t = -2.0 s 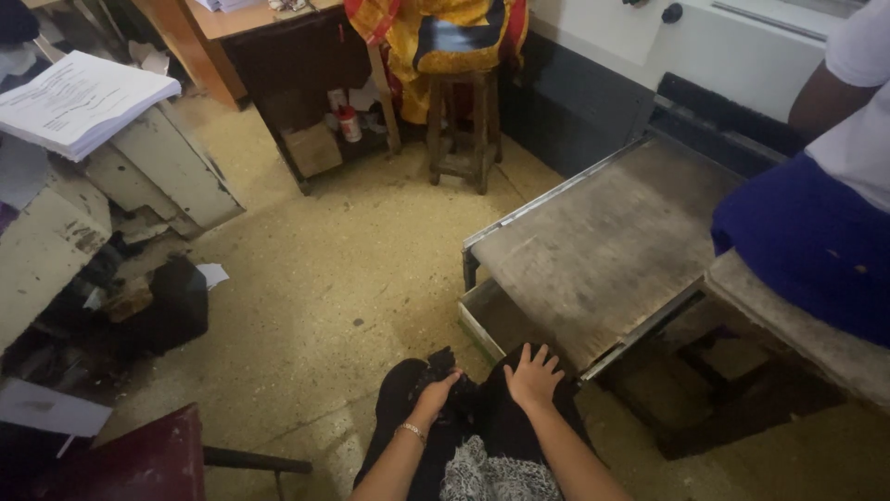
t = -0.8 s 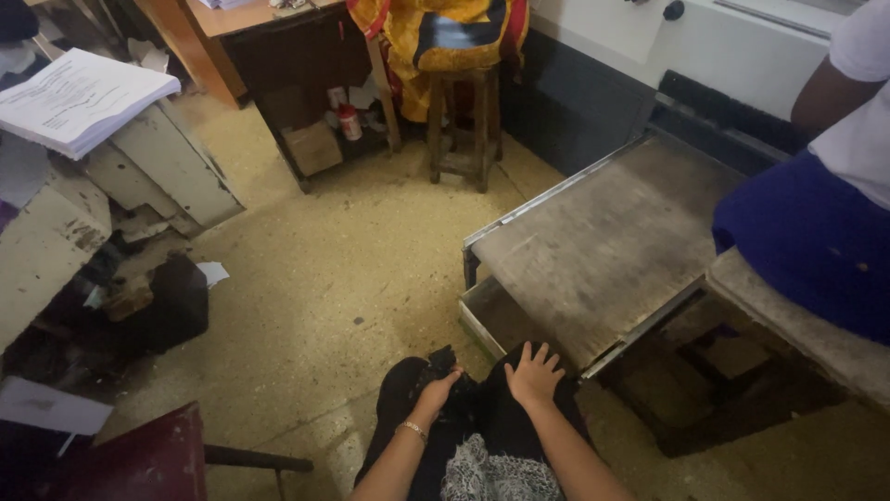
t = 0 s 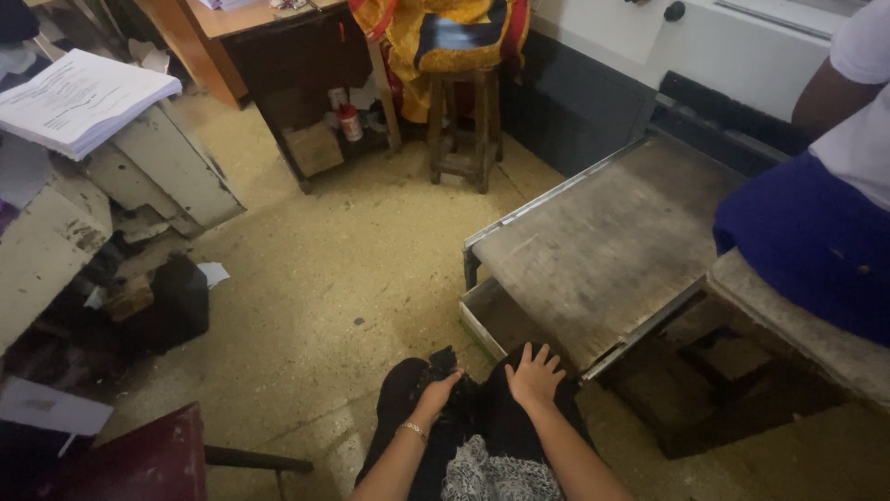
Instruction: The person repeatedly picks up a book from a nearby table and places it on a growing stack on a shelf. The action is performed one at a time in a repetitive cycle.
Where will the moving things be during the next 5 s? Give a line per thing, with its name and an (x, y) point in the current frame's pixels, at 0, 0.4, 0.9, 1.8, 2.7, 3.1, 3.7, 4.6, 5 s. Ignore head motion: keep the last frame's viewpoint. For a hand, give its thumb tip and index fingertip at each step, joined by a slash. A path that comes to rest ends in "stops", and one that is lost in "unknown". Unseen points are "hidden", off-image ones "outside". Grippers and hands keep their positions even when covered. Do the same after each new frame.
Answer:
blue and yellow book: hidden hidden hidden (688, 203) (549, 302) (379, 352) (275, 470) outside outside
crumpled black cloth: (445, 362) (444, 364) (444, 364) (444, 365) (354, 443) (324, 427) outside outside outside
left hand: (464, 370)/(463, 378) (464, 369)/(456, 386) (463, 371)/(462, 379) (463, 371)/(461, 379) (377, 439)/(369, 446) (273, 391)/(321, 388) outside/(240, 486) outside outside
right hand: (505, 365)/(531, 343) (506, 365)/(530, 344) (505, 365)/(530, 343) (503, 365)/(527, 344) (509, 337)/(505, 326) (436, 380)/(420, 377) (353, 380)/(342, 368) (329, 386)/(319, 373) (196, 448)/(177, 423)

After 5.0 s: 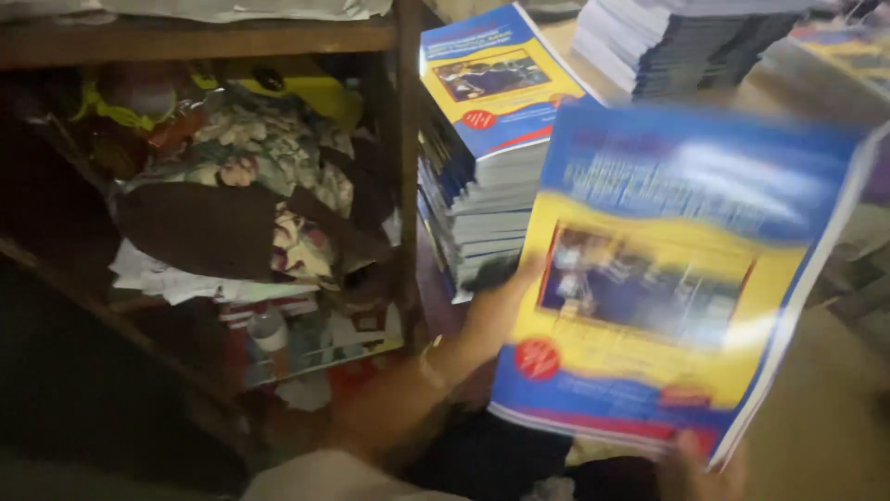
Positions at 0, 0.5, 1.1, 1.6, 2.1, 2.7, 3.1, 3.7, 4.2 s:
blue and yellow book: (674, 278) (509, 73) (506, 77) (506, 77) hidden hidden hidden hidden hidden
crumpled black cloth: (492, 276) (434, 338) (422, 367) (569, 370) (593, 448) outside outside outside outside
left hand: (533, 273)/(524, 279) (436, 304)/(447, 333) (437, 324)/(456, 368) (585, 391)/(574, 382) (607, 479)/(581, 448) outside outside outside outside
right hand: (710, 378)/(725, 358) (588, 126)/(586, 124) (631, 132)/(677, 119) (585, 470)/(605, 460) outside outside outside outside outside

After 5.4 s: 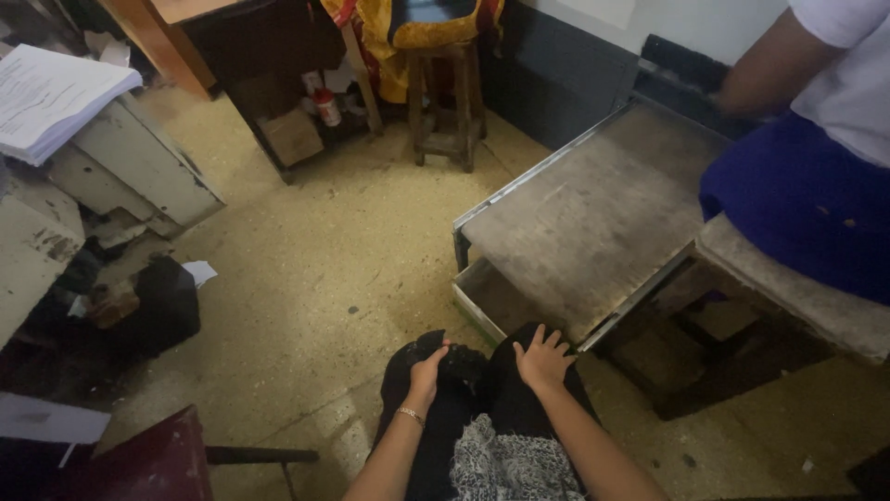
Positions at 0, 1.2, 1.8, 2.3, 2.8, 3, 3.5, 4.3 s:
blue and yellow book: hidden (659, 169) (560, 248) (389, 286) outside outside outside outside
crumpled black cloth: (451, 358) (441, 364) (362, 416) (345, 394) outside outside outside outside
left hand: (456, 344)/(445, 350) (442, 353)/(428, 363) (362, 400)/(350, 410) (285, 371)/(319, 369) outside/(203, 491) outside outside outside
right hand: (516, 343)/(545, 328) (511, 333)/(533, 321) (542, 331)/(544, 288) (450, 310)/(447, 305) (271, 450)/(211, 393) (267, 455)/(254, 434) (287, 410)/(283, 390) outside

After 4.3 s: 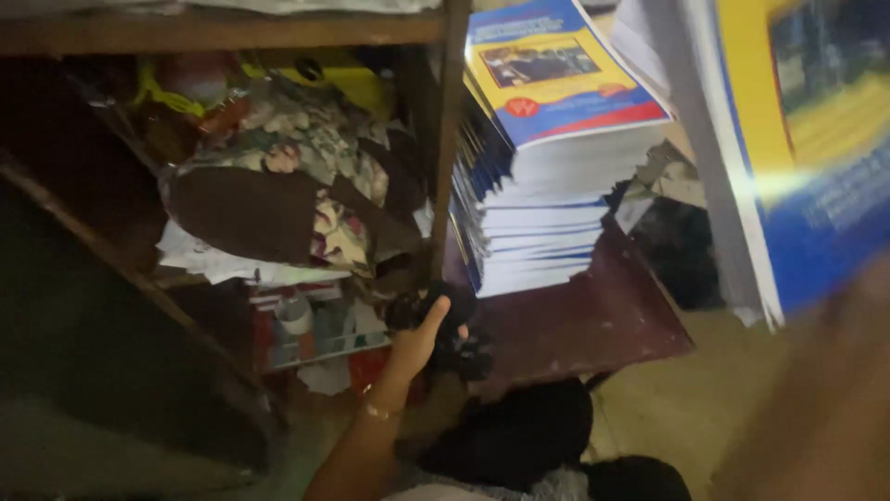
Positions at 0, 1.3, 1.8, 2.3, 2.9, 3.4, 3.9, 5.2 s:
blue and yellow book: (800, 153) (556, 77) (556, 77) hidden hidden hidden hidden hidden
crumpled black cloth: (448, 328) (465, 382) (620, 424) outside outside outside outside outside
left hand: (444, 297)/(459, 337) (458, 335)/(465, 383) (617, 454)/(625, 442) outside outside outside outside outside
right hand: (879, 151)/(857, 126) (698, 351)/(727, 356) outside outside outside outside stops

